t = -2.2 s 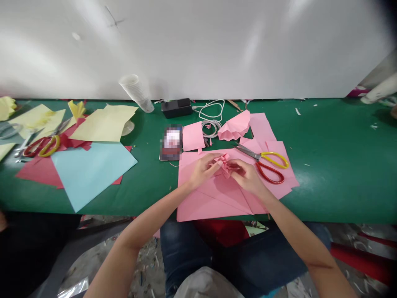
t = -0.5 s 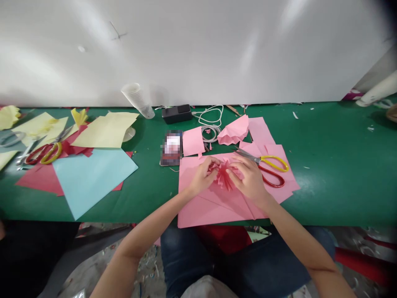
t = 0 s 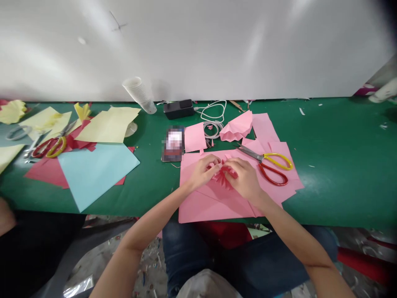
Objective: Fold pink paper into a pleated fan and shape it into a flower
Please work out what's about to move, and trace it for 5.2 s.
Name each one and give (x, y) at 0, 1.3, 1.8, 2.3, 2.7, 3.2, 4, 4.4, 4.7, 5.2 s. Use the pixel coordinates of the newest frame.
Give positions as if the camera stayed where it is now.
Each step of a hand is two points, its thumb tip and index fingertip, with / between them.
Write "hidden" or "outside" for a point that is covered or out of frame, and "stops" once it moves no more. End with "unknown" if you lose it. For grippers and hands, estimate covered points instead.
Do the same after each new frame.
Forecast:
pink pleated paper flower: (223, 174) (223, 174) (224, 175) (226, 175) (230, 175) stops
left hand: (219, 165)/(216, 169) (218, 165)/(218, 166) (218, 166)/(218, 166) (219, 166)/(217, 166) (219, 169)/(218, 166) (220, 172)/(218, 167) (169, 156)/(174, 149) (171, 157)/(174, 149) (169, 156)/(173, 147) (164, 153)/(166, 146)

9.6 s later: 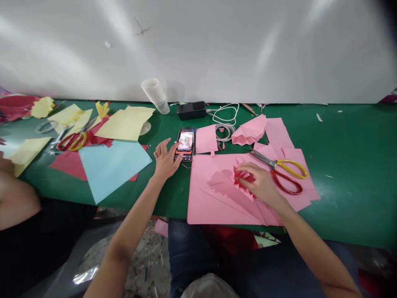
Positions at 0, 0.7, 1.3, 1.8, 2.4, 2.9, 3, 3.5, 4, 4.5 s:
pink pleated paper flower: (243, 179) (243, 179) (243, 180) (247, 171) (244, 173) (246, 172) (246, 173) (244, 174) (244, 177) (241, 177)
left hand: (181, 154)/(180, 144) (181, 153)/(179, 144) (179, 151)/(174, 140) (240, 165)/(237, 165) (236, 165)/(235, 169) (239, 169)/(238, 166) (239, 170)/(238, 166) (237, 167)/(237, 165) stops
right hand: (237, 177)/(234, 173) (237, 177)/(235, 173) (237, 177)/(235, 173) (247, 168)/(243, 163) (246, 168)/(241, 165) (242, 170)/(239, 166) (244, 169)/(240, 166) (246, 170)/(239, 169) (240, 173)/(240, 172) (239, 175)/(238, 172)

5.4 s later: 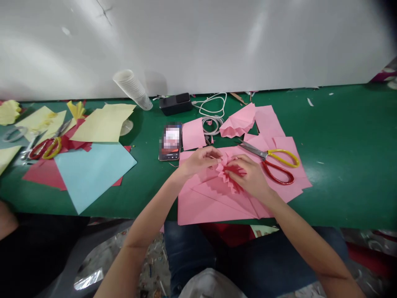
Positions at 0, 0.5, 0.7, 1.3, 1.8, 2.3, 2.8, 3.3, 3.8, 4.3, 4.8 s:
left hand: (220, 162)/(221, 158) (218, 162)/(218, 157) (219, 162)/(220, 158) (222, 164)/(221, 158) (225, 162)/(224, 158) (228, 164)/(229, 158) (230, 165)/(231, 166) (231, 164)/(229, 163) (229, 164)/(225, 163) stops
right hand: (227, 170)/(226, 168) (227, 170)/(226, 169) (227, 171)/(226, 169) (228, 170)/(228, 167) (229, 168)/(229, 168) (231, 165)/(232, 168) (233, 164)/(234, 168) (233, 164)/(233, 167) (235, 163)/(233, 167) (232, 167)/(232, 167) (232, 167)/(232, 167)

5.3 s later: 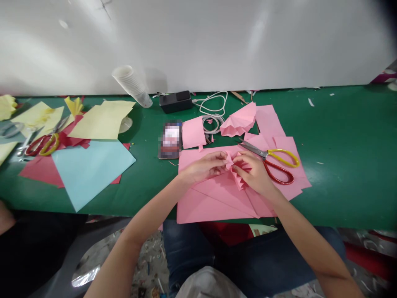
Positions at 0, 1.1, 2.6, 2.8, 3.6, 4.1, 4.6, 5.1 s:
left hand: (228, 162)/(225, 161) (222, 154)/(223, 159) (222, 166)/(226, 157) (221, 166)/(225, 157) (222, 165)/(223, 157) (221, 163)/(223, 157) (223, 166)/(225, 157) (228, 166)/(228, 159)
right hand: (232, 165)/(231, 165) (232, 165)/(231, 159) (232, 167)/(230, 157) (233, 167)/(231, 157) (232, 167)/(231, 155) (232, 166)/(231, 155) (231, 167)/(231, 155) (235, 165)/(234, 159)

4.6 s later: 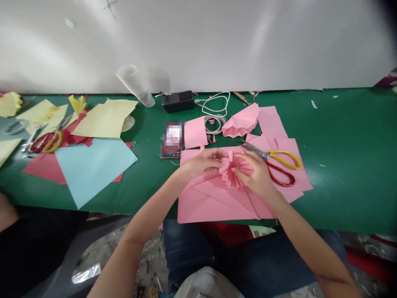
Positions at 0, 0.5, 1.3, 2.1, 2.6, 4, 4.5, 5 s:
left hand: (224, 167)/(226, 158) (229, 166)/(230, 159) (229, 164)/(227, 162) (231, 167)/(228, 166) (232, 168)/(226, 166) (229, 161)/(229, 164) (228, 164)/(233, 164) (227, 164)/(232, 164)
right hand: (233, 168)/(232, 156) (236, 166)/(235, 159) (236, 166)/(235, 160) (235, 168)/(236, 162) (240, 169)/(235, 161) (239, 162)/(236, 160) stops

